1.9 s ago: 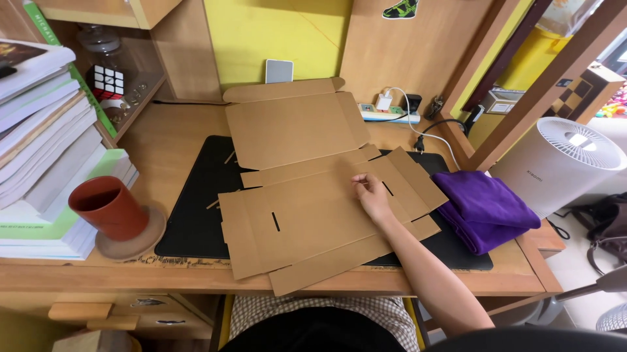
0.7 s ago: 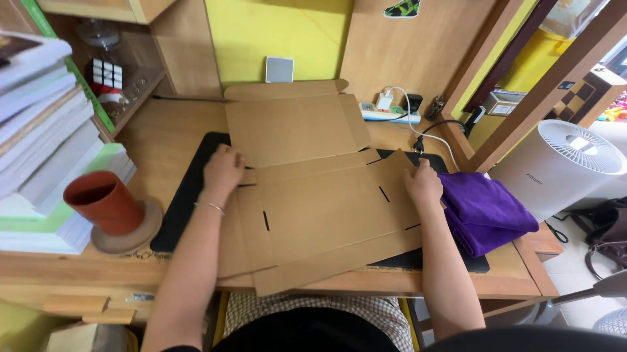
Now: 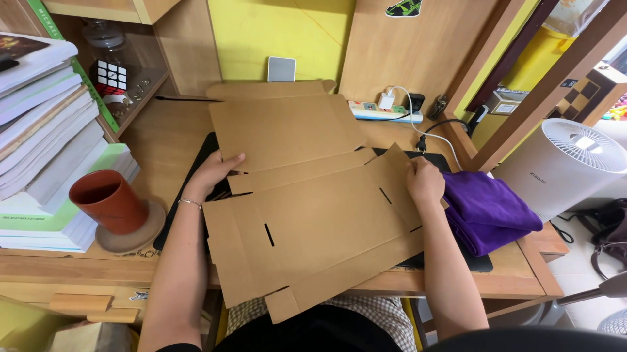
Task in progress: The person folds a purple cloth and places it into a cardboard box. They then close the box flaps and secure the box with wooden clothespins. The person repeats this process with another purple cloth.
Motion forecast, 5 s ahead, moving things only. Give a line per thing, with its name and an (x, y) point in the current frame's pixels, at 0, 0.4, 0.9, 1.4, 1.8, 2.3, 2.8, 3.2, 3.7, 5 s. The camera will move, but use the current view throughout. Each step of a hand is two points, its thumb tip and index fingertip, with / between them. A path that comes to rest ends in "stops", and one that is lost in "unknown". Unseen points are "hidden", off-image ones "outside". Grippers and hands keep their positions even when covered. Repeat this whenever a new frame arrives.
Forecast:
brown cardboard mailer box: (309, 181) (330, 156) (321, 168) stops
purple cloth: (490, 204) (490, 204) (478, 202) (479, 198) (410, 141) (324, 205) (322, 212) (325, 213) (364, 174) (367, 172)
left hand: (247, 156)/(246, 153) (221, 132)/(244, 136) (246, 162)/(238, 151) (250, 168)/(245, 157) (260, 147)/(272, 157) (293, 195)/(288, 188) (291, 186)/(289, 185) (308, 185)/(309, 164) (312, 159)/(319, 172) (322, 192)/(324, 189)
right hand: (409, 166)/(413, 165) (435, 161)/(437, 162) (521, 193)/(543, 203) (520, 196)/(523, 188) (363, 166)/(358, 158) (347, 177)/(350, 163) (343, 175)/(347, 173) (324, 191)/(329, 178) (330, 195)/(326, 176) (330, 190)/(332, 179)

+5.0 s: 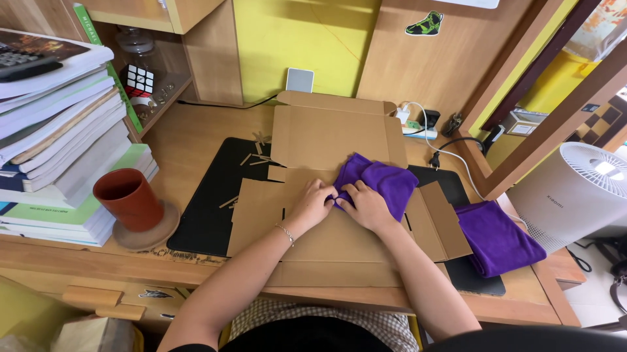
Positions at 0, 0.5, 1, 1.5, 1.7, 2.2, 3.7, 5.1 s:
purple cloth: (379, 186) (377, 187) (377, 187) (374, 187) (374, 187) (359, 192) (354, 202) (351, 203)
left hand: (332, 202)/(334, 199) (333, 205)/(332, 200) (336, 190)/(339, 200) (350, 201)/(342, 203) (347, 201)/(341, 202) (340, 192)/(342, 173) (327, 183)/(331, 183) (336, 200)/(331, 200)
right hand: (341, 201)/(343, 190) (345, 193)/(352, 192) (341, 207)/(339, 190) (358, 190)/(351, 179) (348, 213)/(349, 202) (363, 176)/(362, 185) (382, 196)/(370, 191) (365, 185)/(368, 179)

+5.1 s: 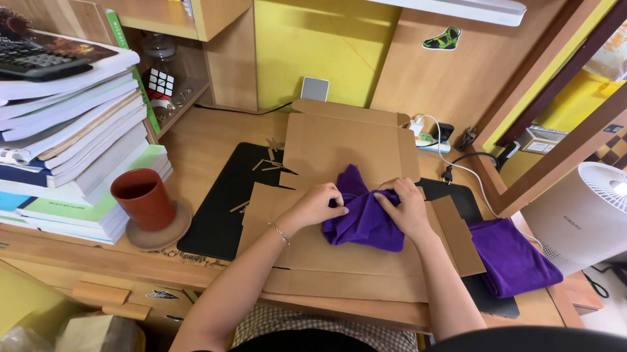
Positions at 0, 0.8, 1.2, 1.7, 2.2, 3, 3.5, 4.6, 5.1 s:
purple cloth: (362, 213) (356, 211) (355, 214) (352, 214) (354, 214) (358, 218) (365, 211) (406, 167) (367, 223)
left hand: (346, 209)/(341, 210) (339, 201)/(338, 198) (344, 209)/(349, 201) (344, 204)/(350, 180) (344, 198)/(348, 182) (362, 211)/(362, 187) (345, 186)/(340, 176) (342, 119)/(367, 114) (336, 141)/(346, 136)
right hand: (376, 197)/(379, 190) (360, 229)/(359, 219) (352, 213)/(354, 207) (353, 210)/(353, 201) (354, 208)/(356, 206) (360, 207)/(365, 203) (381, 206)/(389, 198) (474, 146)/(520, 127) (411, 153)/(419, 136)

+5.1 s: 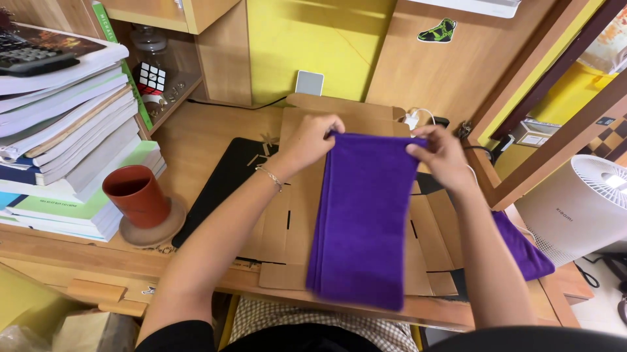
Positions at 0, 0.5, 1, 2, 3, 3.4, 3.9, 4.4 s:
purple cloth: (362, 220) (354, 216) (344, 230) (348, 230) (349, 224) stops
left hand: (331, 137)/(341, 131) (320, 171)/(327, 162) (319, 236)/(325, 229) (368, 232)/(353, 193) (286, 179)/(278, 171) (286, 184)/(291, 171) (279, 168)/(280, 166) (282, 172)/(278, 178)
right hand: (407, 149)/(415, 131) (386, 176)/(390, 166) (395, 238)/(392, 228) (361, 201)/(371, 187) (389, 199)/(398, 186) (268, 307)/(272, 278) (285, 254)/(294, 266) (271, 293)/(283, 257)

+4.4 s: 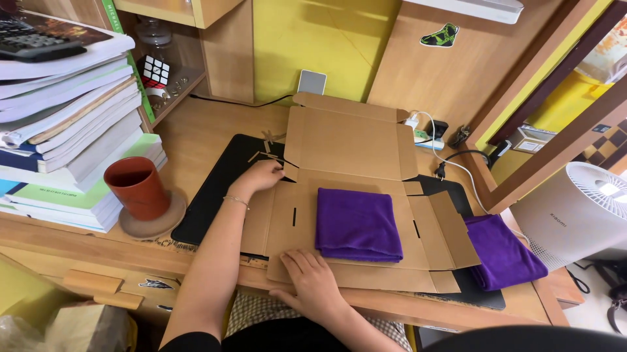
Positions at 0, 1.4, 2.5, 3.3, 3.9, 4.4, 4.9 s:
brown cardboard mailer box: (351, 181) (342, 171) (348, 163) (365, 166) (362, 166) (357, 166) (353, 165)
left hand: (283, 171)/(279, 177) (291, 169)/(306, 167) (269, 160)/(290, 159) (319, 181)/(307, 173) (312, 178)/(299, 172) (305, 175)/(298, 183) (297, 179)/(297, 174)
right hand: (269, 292)/(283, 256) (319, 242)/(329, 254) (316, 225)/(326, 207) (313, 226)/(324, 223) (311, 218)/(320, 220) (323, 264)/(316, 224) (306, 247)/(306, 217)

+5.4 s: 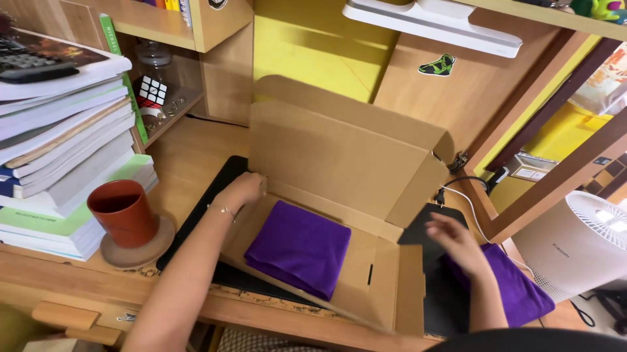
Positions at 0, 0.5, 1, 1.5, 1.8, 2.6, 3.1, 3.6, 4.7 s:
brown cardboard mailer box: (338, 205) (353, 214) (408, 220) (402, 220) (399, 220) (384, 203) (385, 208) (376, 208) (379, 208)
left hand: (267, 194)/(266, 188) (366, 290)/(370, 264) (311, 291)/(313, 276) (297, 267)/(314, 260) (307, 261)/(306, 266) (294, 232)/(285, 237) (286, 227)/(279, 233) (306, 248)/(297, 251) (289, 267)/(285, 221)
right hand: (426, 229)/(428, 220) (400, 224)/(405, 222) (418, 275)/(424, 288) (414, 283)/(415, 276) (411, 278)/(415, 278) (398, 301)/(399, 268) (403, 290)/(394, 283) (395, 292)/(388, 288) (378, 296)/(378, 268)

